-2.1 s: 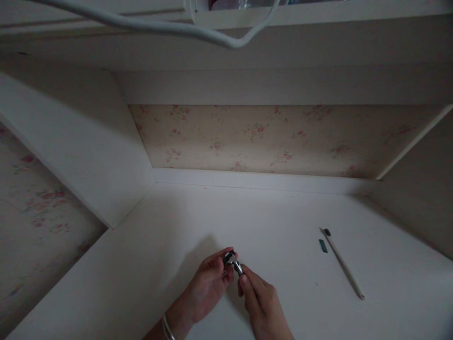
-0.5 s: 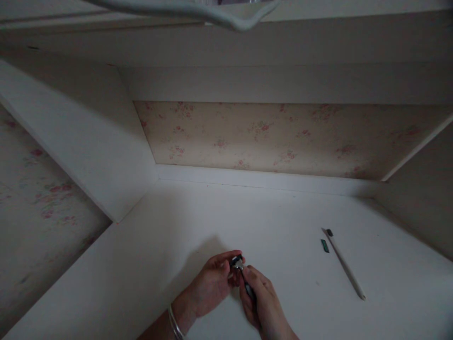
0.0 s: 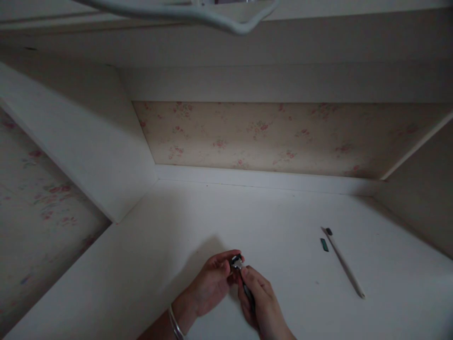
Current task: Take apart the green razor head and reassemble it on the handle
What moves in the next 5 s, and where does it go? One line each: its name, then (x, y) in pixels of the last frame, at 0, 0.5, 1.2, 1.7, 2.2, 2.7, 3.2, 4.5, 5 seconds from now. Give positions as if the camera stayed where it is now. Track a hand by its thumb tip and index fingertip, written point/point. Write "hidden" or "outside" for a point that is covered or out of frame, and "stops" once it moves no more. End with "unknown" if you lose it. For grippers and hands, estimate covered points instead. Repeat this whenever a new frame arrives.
left hand: (230, 264)/(237, 252) (230, 266)/(236, 253) (229, 265)/(235, 252) (229, 264)/(235, 251) (230, 265)/(236, 253) (230, 268)/(237, 254) (231, 267)/(236, 253) (232, 272)/(235, 254) (232, 275)/(237, 255)

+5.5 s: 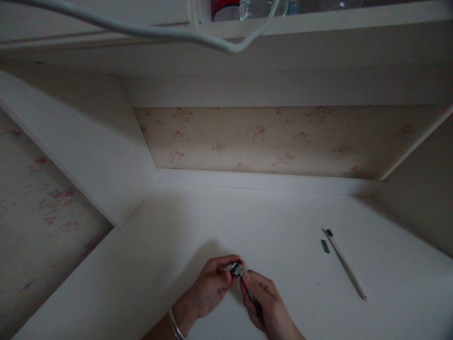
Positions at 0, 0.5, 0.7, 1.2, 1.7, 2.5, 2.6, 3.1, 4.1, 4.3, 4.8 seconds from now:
green razor head: (236, 268) (236, 267) (236, 267) (235, 266) (234, 269) (234, 270) (234, 272) (237, 275) (237, 260) (237, 260) (236, 257)
left hand: (231, 275)/(236, 258) (233, 275)/(237, 258) (232, 274)/(236, 257) (230, 276)/(236, 258) (230, 279)/(238, 260) (233, 283)/(241, 267) (234, 285)/(241, 268) (241, 291)/(243, 271) (232, 262)/(234, 257) (232, 260)/(233, 255) (233, 260)/(235, 259)
right hand: (244, 271)/(247, 296) (244, 271)/(246, 296) (244, 271)/(245, 295) (245, 271)/(241, 293) (244, 273)/(239, 295) (245, 273)/(238, 296) (244, 274)/(238, 297) (247, 275)/(253, 300) (244, 269)/(235, 275) stops

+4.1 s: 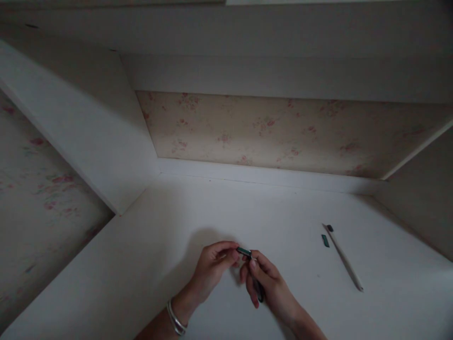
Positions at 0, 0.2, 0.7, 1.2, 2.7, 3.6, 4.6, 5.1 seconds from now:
green razor head: (243, 251) (242, 251) (241, 248) (237, 242) (236, 246) (235, 246) (240, 243) (269, 235)
black and silver razor handle: (256, 280) (252, 282) (248, 281) (247, 273) (244, 273) (244, 272) (247, 269) (268, 261)
left hand: (239, 252)/(240, 248) (239, 251)/(239, 246) (240, 251)/(241, 249) (236, 247)/(237, 243) (238, 249)/(241, 245) (239, 249)/(241, 245) (239, 252)/(235, 236) (236, 247)/(234, 238)
right hand: (250, 259)/(241, 265) (248, 258)/(239, 264) (247, 255)/(239, 266) (242, 258)/(235, 255) (238, 259)/(230, 252) (239, 260)/(230, 253) (244, 258)/(235, 251) (267, 249)/(259, 243)

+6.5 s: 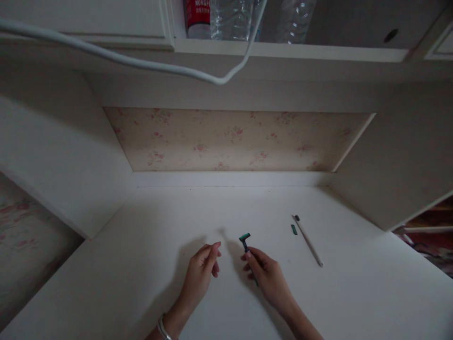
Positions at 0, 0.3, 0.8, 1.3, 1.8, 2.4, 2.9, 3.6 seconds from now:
green razor head: (244, 237) (280, 218) (283, 217) stops
black and silver razor handle: (251, 262) (288, 236) (288, 228) (291, 228) (291, 228) (295, 235) stops
left hand: (217, 248)/(224, 247) (221, 252)/(226, 255) (224, 257)/(228, 268) (224, 255)/(227, 267) (224, 255)/(227, 268) (228, 266)/(223, 279) (220, 264)/(225, 251) (221, 265)/(225, 250)
right hand: (248, 253)/(243, 251) (285, 233)/(282, 231) (288, 229)/(288, 234) (290, 230)/(292, 233) (291, 229)/(292, 232) (243, 255)/(241, 255) (231, 266)/(224, 254) (230, 266)/(224, 254)

